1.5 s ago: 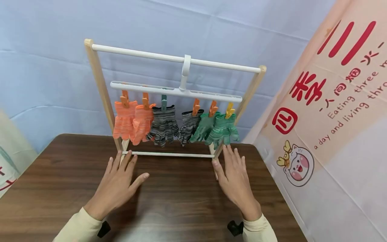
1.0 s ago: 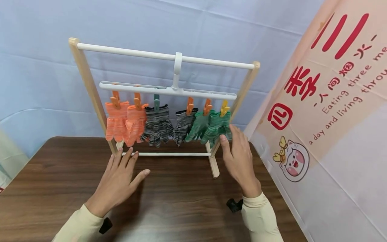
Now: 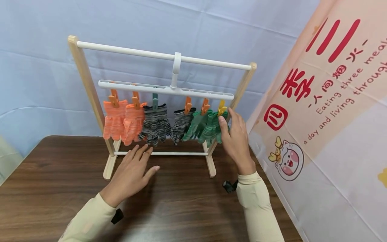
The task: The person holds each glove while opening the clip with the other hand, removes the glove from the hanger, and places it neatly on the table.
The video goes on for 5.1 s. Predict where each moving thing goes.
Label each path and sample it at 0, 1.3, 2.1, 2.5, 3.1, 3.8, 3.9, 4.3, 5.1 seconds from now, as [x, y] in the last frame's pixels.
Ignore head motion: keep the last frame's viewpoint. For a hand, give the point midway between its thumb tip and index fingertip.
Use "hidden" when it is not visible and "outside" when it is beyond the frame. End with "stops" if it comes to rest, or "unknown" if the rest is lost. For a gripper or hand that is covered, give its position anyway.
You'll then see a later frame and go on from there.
green striped glove: [213, 127] [213, 127] [219, 133] [214, 137] [207, 144] [178, 159] [174, 160] [159, 164] [140, 175]
left hand: [161, 158] [211, 128] [214, 124] [213, 126] [206, 133] [180, 146] unknown

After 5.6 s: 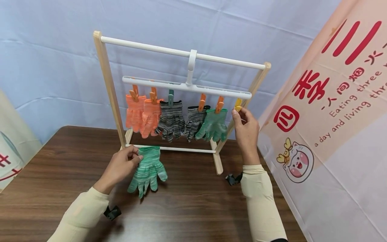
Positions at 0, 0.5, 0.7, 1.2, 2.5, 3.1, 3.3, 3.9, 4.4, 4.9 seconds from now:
green striped glove: [148, 169] [143, 176] [140, 176] [136, 179] [133, 179] stops
left hand: [147, 157] [142, 159] [140, 160] [136, 162] [133, 164] [141, 157] [154, 151] [195, 132] [208, 123] [213, 117]
right hand: [239, 109] [240, 111] [239, 111] [238, 112] [229, 109] [226, 104] [226, 103] [226, 102] stops

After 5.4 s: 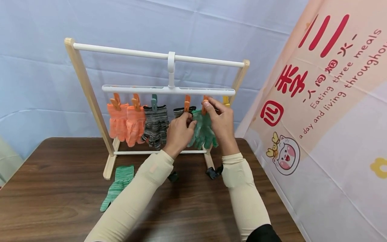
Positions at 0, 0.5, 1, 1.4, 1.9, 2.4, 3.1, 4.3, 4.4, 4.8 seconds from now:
green glove: [203, 130] [201, 134] [195, 140] [191, 144] [189, 147] [184, 148] [179, 154] [174, 163] stops
left hand: [200, 120] [199, 124] [194, 129] [191, 133] [188, 135] [183, 137] [178, 141] [173, 150] stops

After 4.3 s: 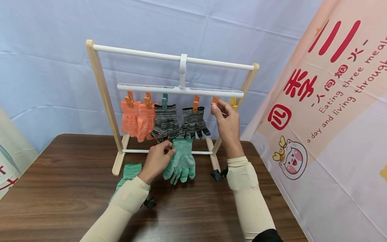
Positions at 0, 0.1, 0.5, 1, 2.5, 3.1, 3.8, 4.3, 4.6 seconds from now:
green glove: [181, 161] [181, 161] [180, 163] [178, 167] [170, 173] [169, 173] [170, 176] stops
left hand: [181, 148] [180, 149] [179, 150] [178, 154] [169, 159] [169, 160] [168, 162] stops
right hand: [219, 103] [219, 103] [219, 104] [219, 104] [217, 107] [216, 109] [215, 110] stops

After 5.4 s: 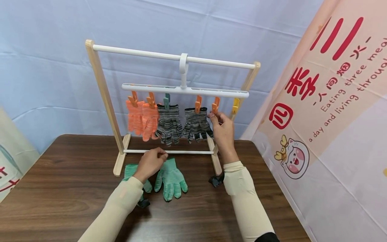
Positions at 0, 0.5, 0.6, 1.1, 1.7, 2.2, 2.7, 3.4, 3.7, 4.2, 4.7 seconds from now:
black and gray striped glove: [197, 124] [197, 124] [197, 124] [197, 124] [197, 124] [195, 126] [195, 129] [195, 133] [194, 135] [182, 138] [165, 146]
left hand: [172, 154] [184, 132] [185, 129] [190, 123] [193, 119] [193, 120] [194, 120] [192, 122] [191, 124] [181, 127] [164, 132]
right hand: [214, 114] [214, 112] [214, 112] [212, 111] [207, 106] [204, 102] stops

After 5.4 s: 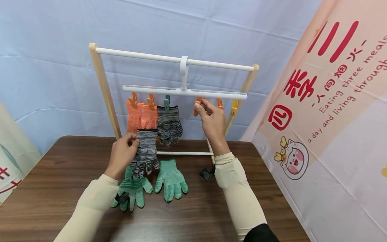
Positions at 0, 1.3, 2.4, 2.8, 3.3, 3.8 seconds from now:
black and gray striped glove: [146, 153] [110, 159] [104, 160] stops
left hand: [144, 139] [107, 142] [102, 143] [101, 143] [103, 145] [104, 144]

